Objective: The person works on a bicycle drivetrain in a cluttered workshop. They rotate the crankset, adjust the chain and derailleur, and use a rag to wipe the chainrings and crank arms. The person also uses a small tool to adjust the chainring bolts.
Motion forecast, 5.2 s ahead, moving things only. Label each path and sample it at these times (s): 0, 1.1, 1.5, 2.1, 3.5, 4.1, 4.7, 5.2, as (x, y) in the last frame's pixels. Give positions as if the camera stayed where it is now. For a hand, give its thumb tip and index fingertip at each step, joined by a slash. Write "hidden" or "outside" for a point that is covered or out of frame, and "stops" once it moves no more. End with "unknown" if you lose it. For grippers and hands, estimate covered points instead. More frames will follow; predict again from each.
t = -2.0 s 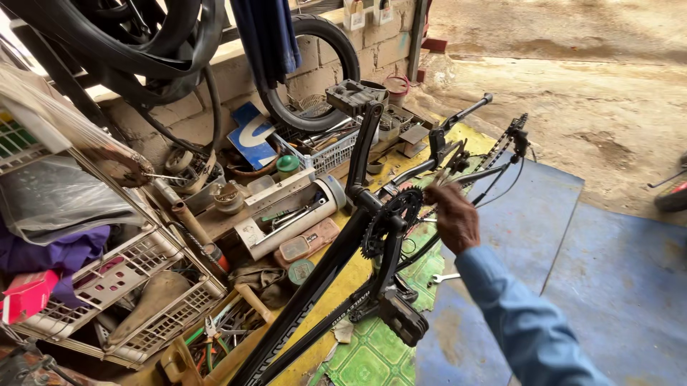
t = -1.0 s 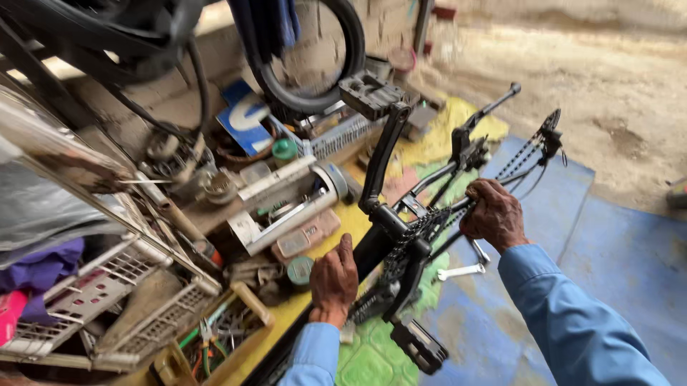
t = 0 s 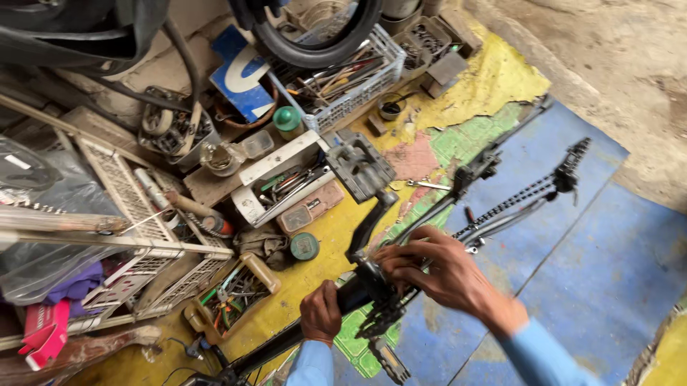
black bicycle frame without wheels: (376, 289) (374, 303) (377, 310) (378, 315) (366, 313) (344, 289) (343, 269) (334, 266)
small dirty brown rag: (389, 261) (428, 224) (425, 236) (401, 258) (437, 243) (422, 274) (504, 232) (426, 270)
left hand: (329, 283)/(335, 293) (330, 292)/(337, 296) (329, 297)/(336, 302) (330, 300)/(336, 306) (319, 301)/(325, 305) (307, 289)/(313, 290) (322, 288)/(320, 288) (314, 281)/(316, 283)
right hand: (401, 274)/(400, 254) (431, 232)/(415, 215) (429, 246)/(415, 226) (410, 276)/(395, 270) (450, 230)/(447, 228) (427, 278)/(421, 265) (502, 233)/(502, 221) (424, 272)/(418, 261)

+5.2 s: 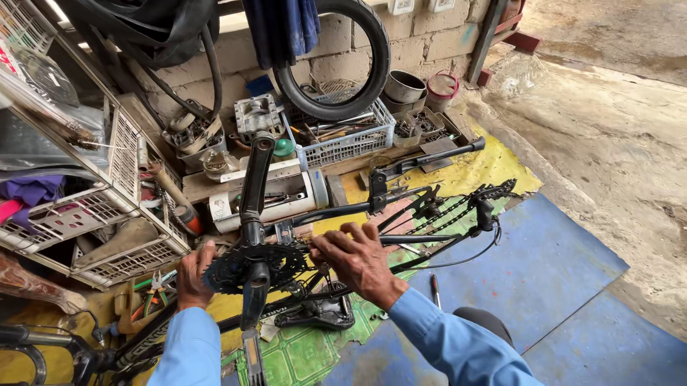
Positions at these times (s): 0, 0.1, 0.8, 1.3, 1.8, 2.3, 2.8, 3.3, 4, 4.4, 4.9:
small dirty brown rag: (320, 253) (332, 251) (429, 243) (322, 252) (418, 238) (454, 251) (432, 262) (499, 243) (439, 255) (454, 249) (456, 254)
left hand: (213, 233)/(221, 249) (214, 233)/(219, 248) (212, 231)/(219, 248) (211, 230)/(223, 250) (209, 228)/(222, 253) (224, 233)/(222, 246) (231, 237)/(225, 239) (224, 234)/(220, 245) (213, 228)/(219, 249) stops
right hand: (319, 258)/(312, 238) (342, 255)/(330, 234) (430, 248)/(428, 227) (321, 258)/(316, 236) (425, 249)/(423, 227) (460, 256)/(464, 240) (436, 264)/(441, 245) (505, 249)/(506, 237) (452, 256)/(449, 246) (464, 237)/(461, 229) (462, 255)/(459, 248)

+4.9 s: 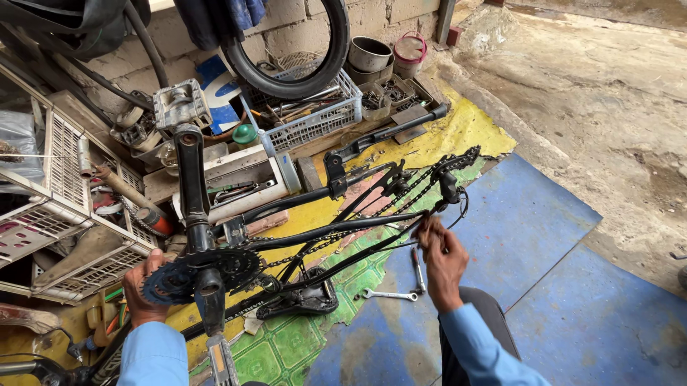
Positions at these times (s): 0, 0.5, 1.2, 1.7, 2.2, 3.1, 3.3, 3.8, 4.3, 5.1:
small dirty brown rag: (425, 231) (377, 246) (343, 266) (313, 281) (323, 231) (292, 275) (293, 271) (290, 284) (315, 318) (358, 211)
left hand: (155, 237)/(173, 256) (157, 239)/(172, 256) (159, 245)/(176, 261) (163, 249)/(176, 267) (161, 246)/(177, 265) (162, 250)/(178, 269) (161, 253)/(178, 267) (156, 254)/(172, 267) (149, 315)/(126, 320) (334, 275)/(323, 271)
right hand: (431, 231)/(428, 224) (372, 249)/(369, 241) (345, 270)/(344, 261) (308, 284)/(312, 281) (319, 246)/(306, 229) (289, 280)/(280, 277) (285, 277)/(280, 272) (287, 294)/(283, 281) (315, 319)/(303, 313) (360, 206)/(360, 201)

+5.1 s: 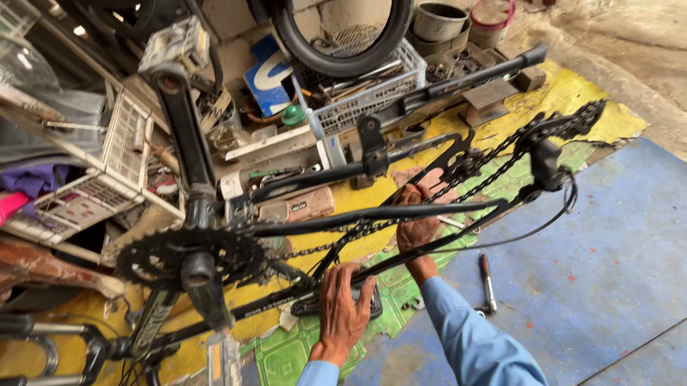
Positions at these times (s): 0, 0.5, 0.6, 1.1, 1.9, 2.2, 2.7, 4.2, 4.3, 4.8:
small dirty brown rag: (408, 200) (392, 212) (409, 210) (443, 178) (413, 193) (414, 192) (422, 188) (408, 192) (410, 197) (396, 205)
left hand: (370, 278)/(358, 270) (384, 235)/(374, 244) (394, 227)/(380, 225) (399, 230)/(391, 245) (394, 233)/(391, 248) (397, 233)/(392, 248) (398, 230)/(393, 247) (410, 184)/(404, 181) (416, 190)/(408, 185) (415, 207)/(396, 206)
right hand: (410, 193)/(412, 188) (387, 208)/(387, 202) (399, 211)/(397, 204) (449, 179)/(447, 167) (401, 210)/(413, 189) (430, 191)/(427, 181) (431, 181)/(430, 176) (404, 239)/(399, 235) (402, 242)/(396, 237) (402, 243)/(398, 241)

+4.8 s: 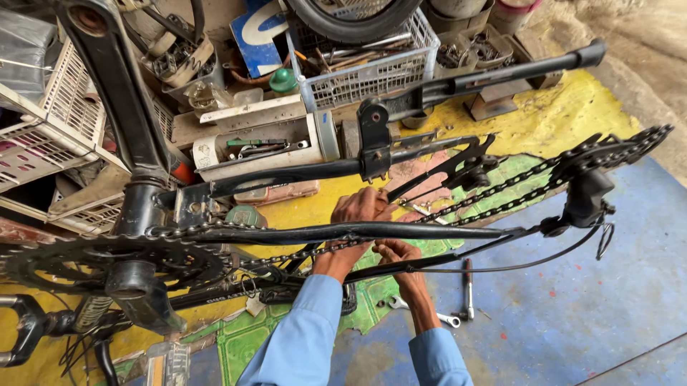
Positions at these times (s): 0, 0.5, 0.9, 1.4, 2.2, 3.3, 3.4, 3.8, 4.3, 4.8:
small dirty brown rag: (376, 204) (315, 238) (306, 236) (308, 255) (329, 265) (323, 265) (325, 268) (331, 303) (298, 289) (300, 285)
left hand: (397, 209)/(375, 205) (326, 242)/(323, 233) (321, 241)/(306, 234) (310, 257)/(310, 243) (318, 261)/(314, 261) (315, 287)/(311, 268) (316, 285)/(312, 268) (315, 283)/(314, 268) (271, 300)/(268, 290) (290, 322)/(287, 311)
right hand: (377, 243)/(373, 240) (366, 247)/(362, 244) (361, 256)/(355, 253) (331, 258)/(321, 262) (342, 255)/(328, 251) (317, 259)/(306, 251) (324, 256)/(308, 256) (331, 298)/(332, 301) (314, 280)/(297, 278) (294, 288)/(296, 289)

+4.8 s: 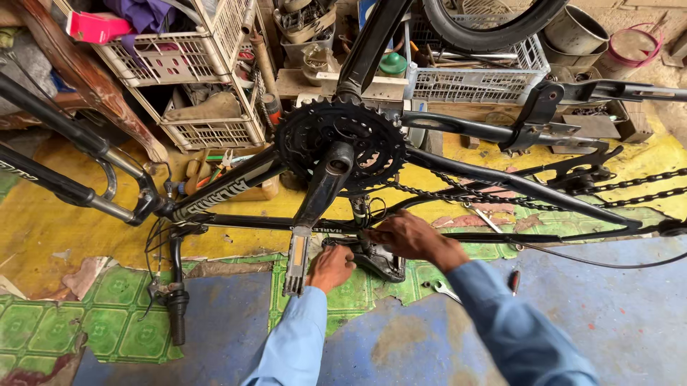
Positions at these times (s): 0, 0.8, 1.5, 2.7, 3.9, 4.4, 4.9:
small dirty brown rag: (378, 235) (422, 238) (436, 233) (371, 200) (358, 185) (357, 187) (374, 205)
left hand: (358, 263)/(356, 255) (293, 237)/(298, 230) (287, 237)/(291, 209) (345, 248)/(327, 211) (355, 214)/(353, 210) (352, 217)/(352, 205) (349, 209)/(352, 205)
right hand: (374, 235)/(372, 238) (432, 235)/(412, 237) (437, 230)/(427, 237) (369, 192)/(362, 192) (353, 189)/(351, 167) (355, 176)/(347, 163) (378, 188)/(367, 189)

